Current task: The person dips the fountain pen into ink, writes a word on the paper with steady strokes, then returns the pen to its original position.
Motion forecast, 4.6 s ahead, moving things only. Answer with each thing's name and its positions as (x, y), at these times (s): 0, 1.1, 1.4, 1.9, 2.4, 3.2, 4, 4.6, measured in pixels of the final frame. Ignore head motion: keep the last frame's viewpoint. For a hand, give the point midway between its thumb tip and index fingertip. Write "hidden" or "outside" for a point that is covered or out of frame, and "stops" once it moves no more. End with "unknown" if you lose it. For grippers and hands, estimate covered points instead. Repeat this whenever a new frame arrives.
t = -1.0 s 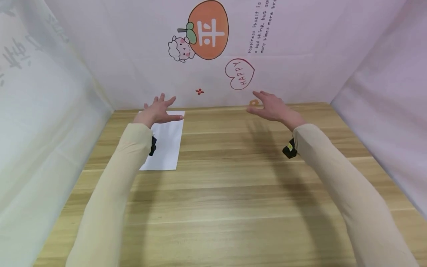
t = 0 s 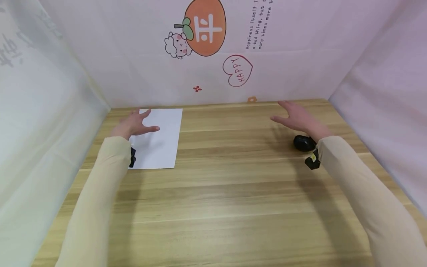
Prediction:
white sheet of paper: (156, 138) (156, 138) (157, 139) (169, 143) (183, 147) (197, 153) (204, 156) (204, 156)
dark red fountain pen: hidden (328, 152) (328, 152) (328, 152) (328, 152) (324, 150) (327, 145) (330, 140)
left hand: (158, 120) (143, 144) (144, 147) (159, 151) (172, 155) (188, 162) (195, 165) (192, 161)
right hand: (279, 109) (306, 127) (312, 132) (318, 141) (323, 151) (322, 156) unknown

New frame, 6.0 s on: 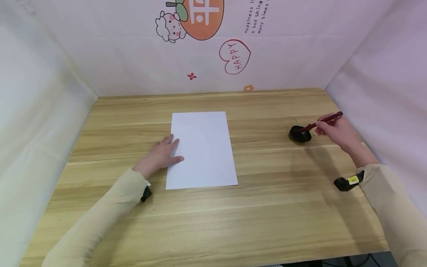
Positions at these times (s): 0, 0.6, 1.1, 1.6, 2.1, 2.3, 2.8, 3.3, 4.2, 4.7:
white sheet of paper: (201, 148) (217, 154) (222, 158) stops
dark red fountain pen: (322, 122) (322, 122) (323, 123) (322, 115) (258, 107) (236, 111) (213, 119) (215, 120) (226, 120) (231, 120)
left hand: (184, 149) (201, 155) stops
right hand: (321, 122) (312, 124) (312, 125) (310, 117) (253, 109) (233, 113) (211, 121) (211, 122) (222, 122) (228, 121)

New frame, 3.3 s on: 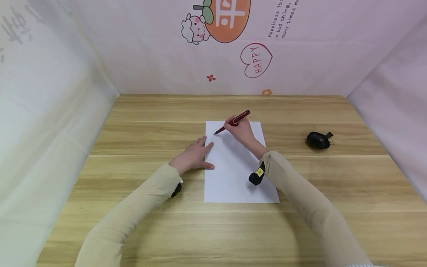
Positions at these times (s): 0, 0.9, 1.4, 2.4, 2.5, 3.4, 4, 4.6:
dark red fountain pen: (233, 122) (244, 123) (249, 123) (261, 123) (262, 123) (272, 124) (279, 124) (283, 125)
right hand: (230, 124) (240, 124) (246, 124) (257, 124) (258, 125) (268, 125) (274, 125) (279, 126)

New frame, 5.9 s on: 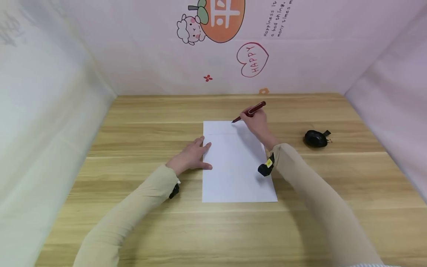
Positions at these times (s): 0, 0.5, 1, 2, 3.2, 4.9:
dark red fountain pen: (250, 112) (247, 113) (248, 115) (250, 117) (251, 122) (253, 127)
right hand: (248, 114) (245, 114) (245, 115) (247, 118) (249, 123) (251, 127)

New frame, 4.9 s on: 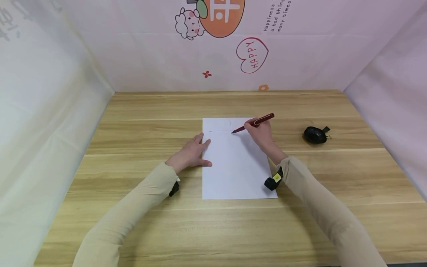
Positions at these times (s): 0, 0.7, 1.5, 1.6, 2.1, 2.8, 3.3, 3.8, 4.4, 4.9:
dark red fountain pen: (253, 124) (254, 127) (254, 130) (254, 130) (254, 131) (254, 136) (253, 137) (252, 140) (252, 143) (252, 146)
right hand: (250, 124) (251, 127) (251, 130) (250, 130) (250, 132) (250, 136) (249, 138) (248, 140) (248, 143) (247, 146)

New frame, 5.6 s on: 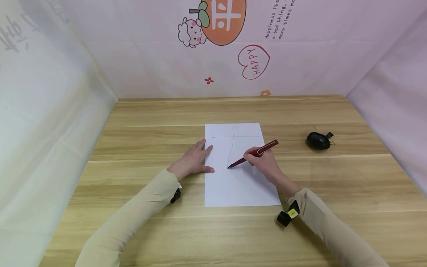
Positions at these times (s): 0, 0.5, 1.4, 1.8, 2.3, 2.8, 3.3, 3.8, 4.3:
dark red fountain pen: (254, 154) (253, 157) (250, 162) (248, 164) (247, 167) (244, 170) (244, 171) (242, 172) (257, 145)
right hand: (248, 155) (248, 157) (245, 163) (244, 165) (242, 169) (240, 173) (239, 174) (238, 175) (251, 146)

